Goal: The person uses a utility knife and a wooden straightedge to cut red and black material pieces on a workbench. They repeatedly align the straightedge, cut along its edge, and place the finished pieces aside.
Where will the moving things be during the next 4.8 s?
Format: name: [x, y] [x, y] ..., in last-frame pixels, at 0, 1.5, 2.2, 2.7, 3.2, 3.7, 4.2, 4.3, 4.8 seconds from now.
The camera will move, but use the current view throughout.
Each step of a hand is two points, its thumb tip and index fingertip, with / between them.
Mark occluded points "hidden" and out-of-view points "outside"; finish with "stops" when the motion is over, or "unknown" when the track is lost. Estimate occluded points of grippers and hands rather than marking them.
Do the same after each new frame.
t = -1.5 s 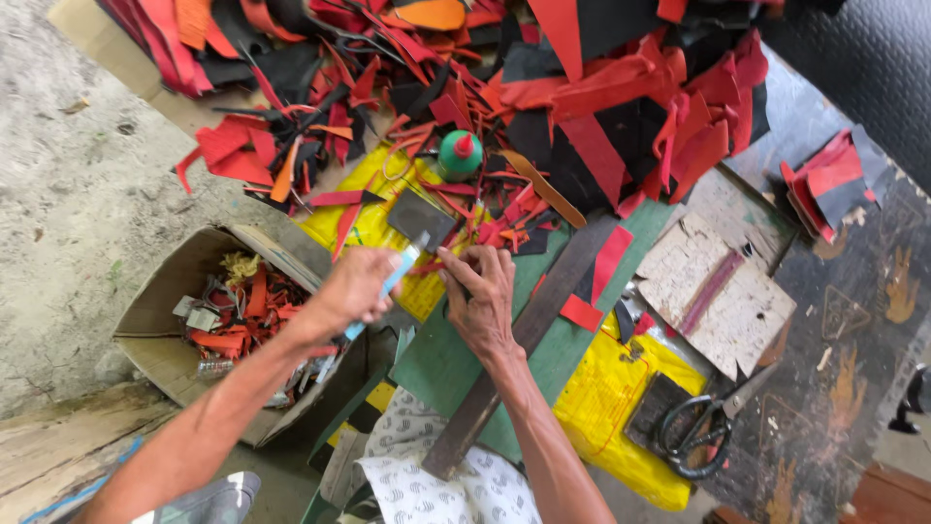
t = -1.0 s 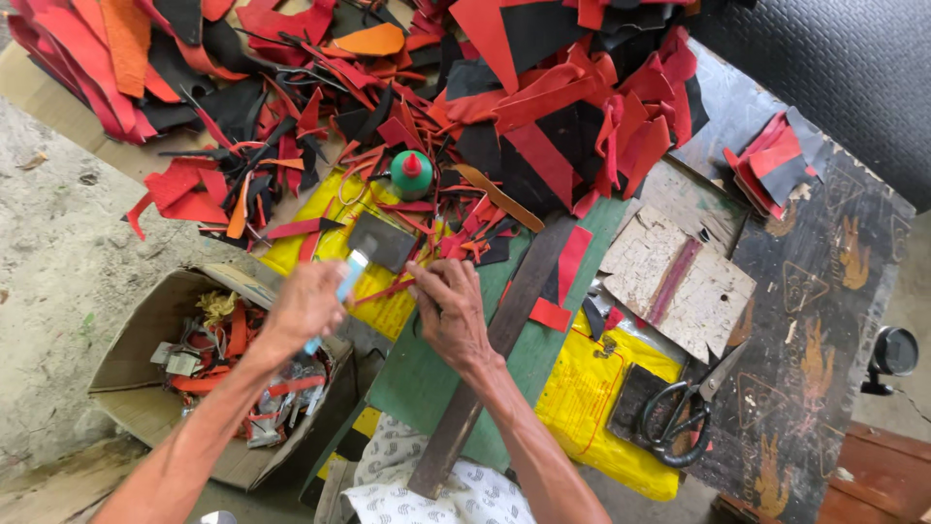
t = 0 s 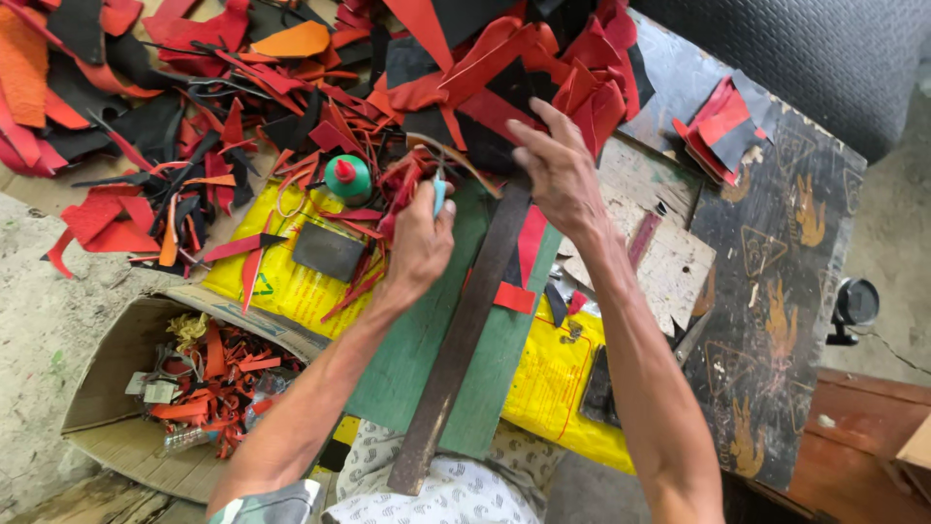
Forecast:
light blue utility knife: [438, 195] [285, 392] [287, 388] [276, 380] [267, 386] [268, 382] [272, 388] stops
long dark straightedge: [461, 338] [399, 326] [390, 314] [376, 309] [374, 311] [375, 304] [379, 313] stops
red and black leather panel with red wedge and end band: [519, 265] [519, 265] [495, 310] [641, 268] [639, 272] [643, 270] [621, 258] stops
left hand: [450, 196]/[447, 184] [326, 402]/[336, 391] [313, 394]/[317, 387] [301, 384]/[303, 376] [295, 389]/[296, 380] [300, 385]/[299, 376] [300, 391]/[301, 381] stops
right hand: [522, 155]/[519, 122] [548, 378]/[545, 371] [475, 322]/[514, 301] [651, 272]/[662, 260] [649, 283]/[657, 265] [652, 281]/[663, 266] [627, 270]/[639, 257] stops

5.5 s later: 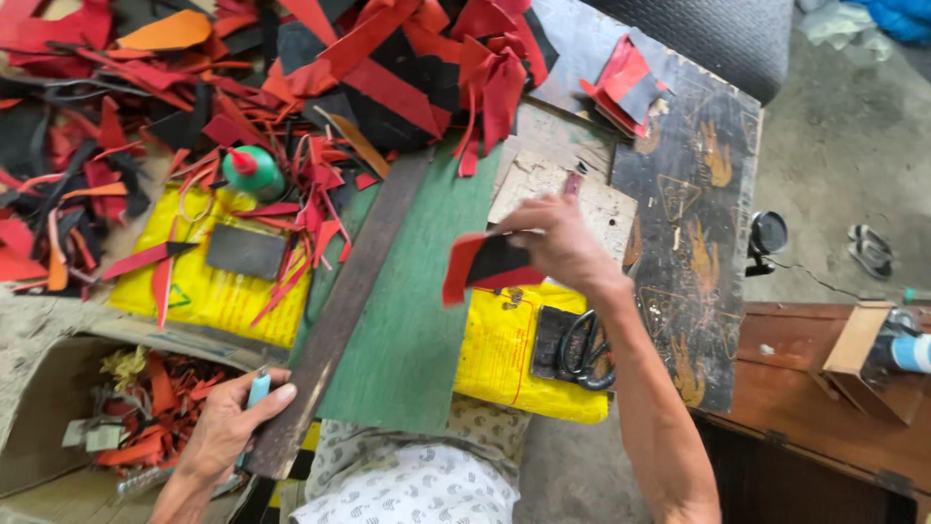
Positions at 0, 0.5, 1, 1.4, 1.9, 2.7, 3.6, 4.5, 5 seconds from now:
light blue utility knife: [259, 390] [271, 395] [356, 418] [343, 439] [343, 438] [342, 437] [340, 441] [339, 441] [283, 424]
long dark straightedge: [345, 310] [361, 313] [415, 318] [413, 318] [408, 321] stops
red and black leather panel with red wedge and end band: [492, 265] [455, 252] [449, 256] [447, 261] stops
left hand: [285, 393]/[294, 385] [305, 396]/[313, 391] [383, 407]/[387, 408] [375, 421]/[356, 459] [374, 424]/[348, 460] [374, 426]/[346, 463] [373, 427]/[347, 459] [371, 427]/[348, 458] [297, 398]/[308, 382]
right hand: [516, 242]/[500, 233] [468, 295]/[495, 264] [452, 292]/[464, 270] [449, 297]/[462, 274] [450, 297]/[460, 273] [453, 298]/[463, 273] [414, 308]/[430, 230] [418, 317]/[431, 230] [413, 318]/[430, 231]

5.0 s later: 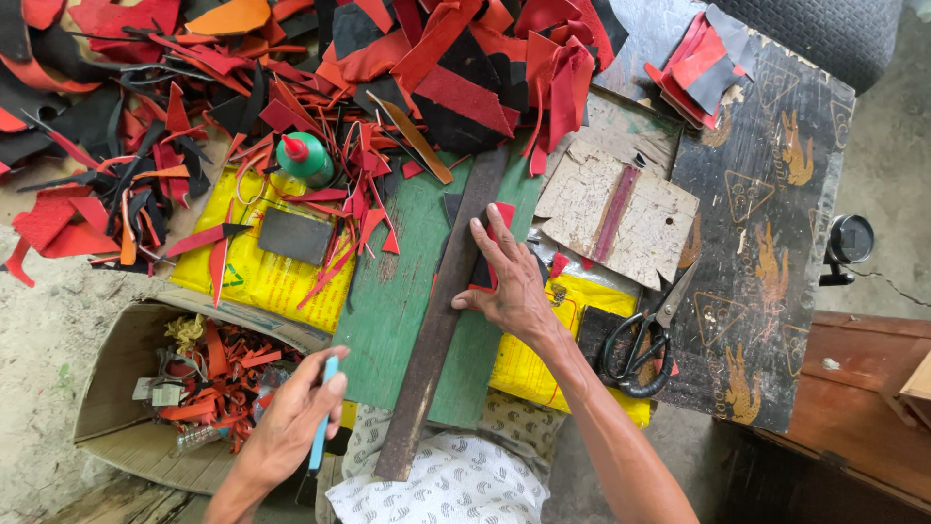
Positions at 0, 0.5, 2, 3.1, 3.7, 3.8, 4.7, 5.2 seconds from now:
light blue utility knife: [324, 405] [410, 329] [445, 229] [451, 222] [451, 226] [451, 226] [445, 244] [418, 335]
left hand: [338, 381]/[349, 365] [421, 332]/[417, 313] [446, 234]/[451, 223] [452, 224]/[447, 233] [451, 230]/[449, 233] [450, 232]/[449, 235] [443, 253]/[442, 252] [415, 348]/[417, 326]

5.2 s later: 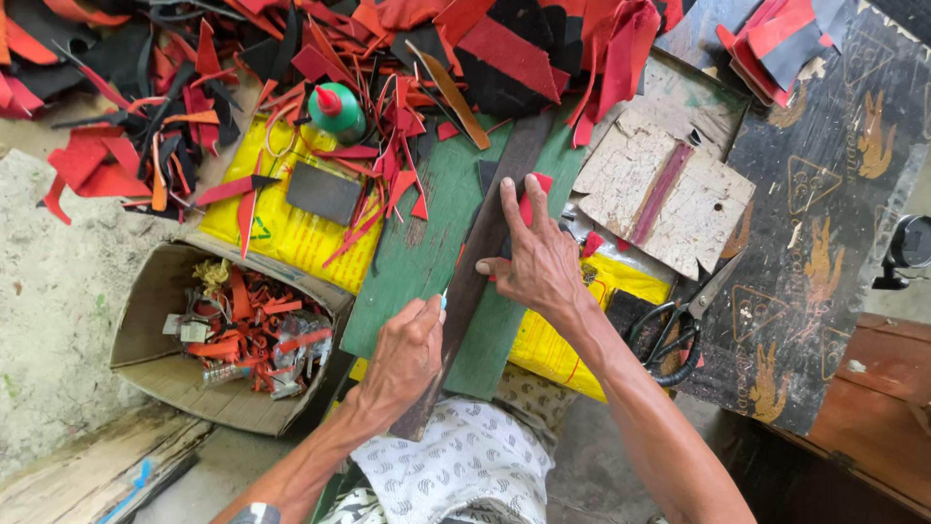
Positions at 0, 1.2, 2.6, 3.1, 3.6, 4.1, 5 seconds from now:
light blue utility knife: [442, 304] [485, 191] [441, 297] [430, 306] [478, 189] [483, 191] [461, 242]
left hand: [439, 317]/[442, 296] [483, 200]/[480, 203] [435, 315]/[440, 289] [430, 312]/[433, 299] [477, 198]/[478, 186] [481, 198]/[477, 204] [458, 263]/[457, 252]

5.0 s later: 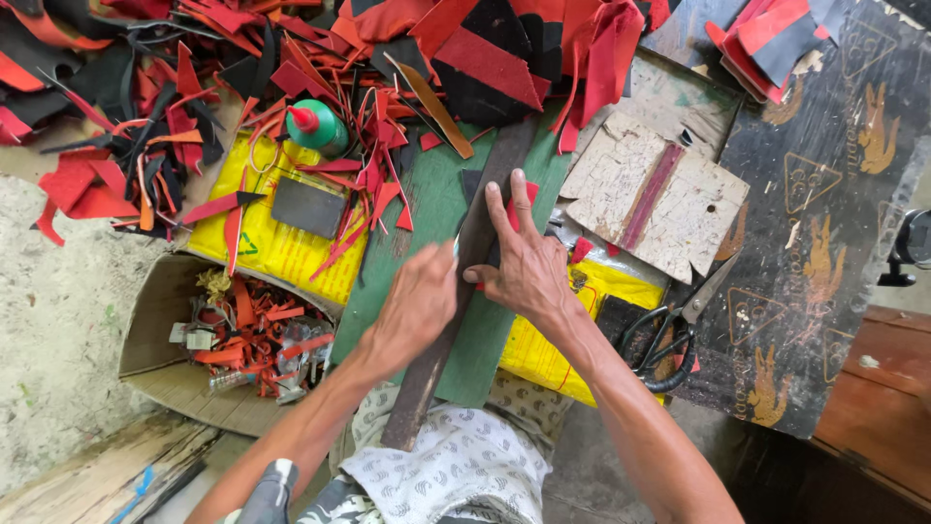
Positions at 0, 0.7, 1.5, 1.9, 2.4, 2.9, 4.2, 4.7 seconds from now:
light blue utility knife: [454, 250] [458, 173] [418, 320] [407, 311] [369, 299] [358, 299] [373, 294] [382, 300]
long dark straightedge: [461, 282] [459, 285] [461, 277] [449, 275] [418, 269] [414, 267] [420, 268] [427, 285]
red and black leather panel with red wedge and end band: [512, 218] [512, 215] [510, 234] [508, 224] [562, 222] [553, 224] [790, 311] [790, 311]
black leather panel with diagonal red stripe: [486, 68] [486, 68] [486, 68] [486, 68] [486, 68] [486, 68] [486, 68] [526, 99]
left hand: [451, 272]/[450, 261] [478, 186]/[453, 180] [451, 346]/[416, 310] [436, 345]/[403, 303] [401, 306]/[373, 300] [394, 307]/[368, 295] [403, 300]/[386, 303] [413, 305]/[393, 311]
right hand: [473, 284]/[495, 183] [468, 281]/[492, 180] [514, 226]/[541, 173] [531, 186]/[548, 168] [589, 308]/[592, 304] [550, 269]/[595, 238] [609, 208]/[612, 196] [564, 157]/[565, 130]

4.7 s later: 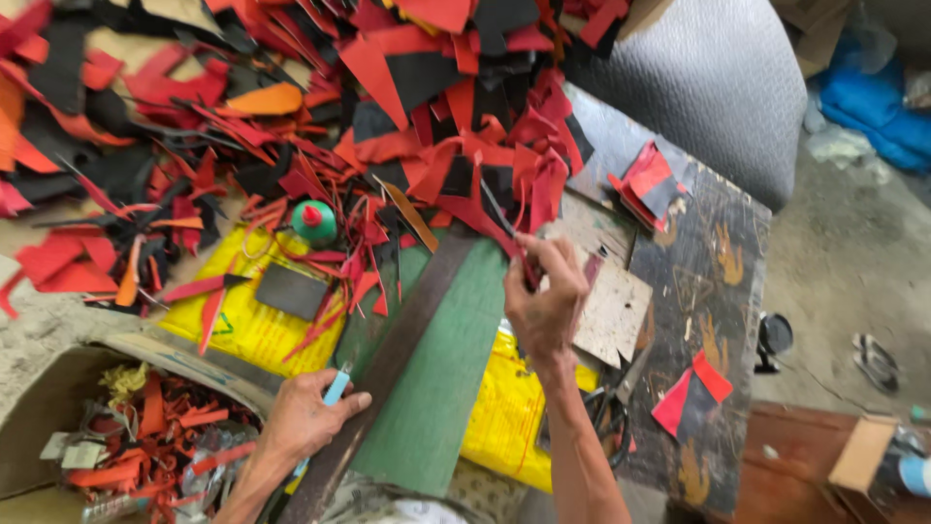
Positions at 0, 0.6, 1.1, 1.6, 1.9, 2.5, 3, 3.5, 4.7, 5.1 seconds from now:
light blue utility knife: [335, 390] [324, 394] [283, 384] [351, 421] [329, 416] [316, 416] [317, 416] [319, 427] [332, 481] [326, 487]
long dark straightedge: [381, 376] [378, 371] [347, 369] [406, 387] [388, 388] [374, 383] [376, 384] [376, 389] [413, 392] [407, 397]
black leather panel with diagonal red stripe: [492, 218] [477, 315] [472, 349] [465, 325] [502, 328] [595, 316] [597, 314] [600, 311] [452, 332] [450, 336]
left hand: [366, 395]/[344, 402] [358, 399]/[340, 404] [316, 395]/[310, 396] [377, 420]/[368, 424] [358, 417]/[349, 418] [346, 417]/[337, 422] [349, 417]/[339, 420] [348, 434]/[334, 434] [363, 473]/[345, 494] [357, 478]/[353, 492]
right hand: [511, 262]/[512, 243] [510, 338]/[519, 326] [489, 404]/[497, 375] [465, 381]/[480, 349] [526, 385]/[535, 355] [607, 366]/[617, 348] [615, 361]/[621, 352] [616, 359]/[620, 341] [454, 390]/[465, 362] [454, 396]/[465, 367]

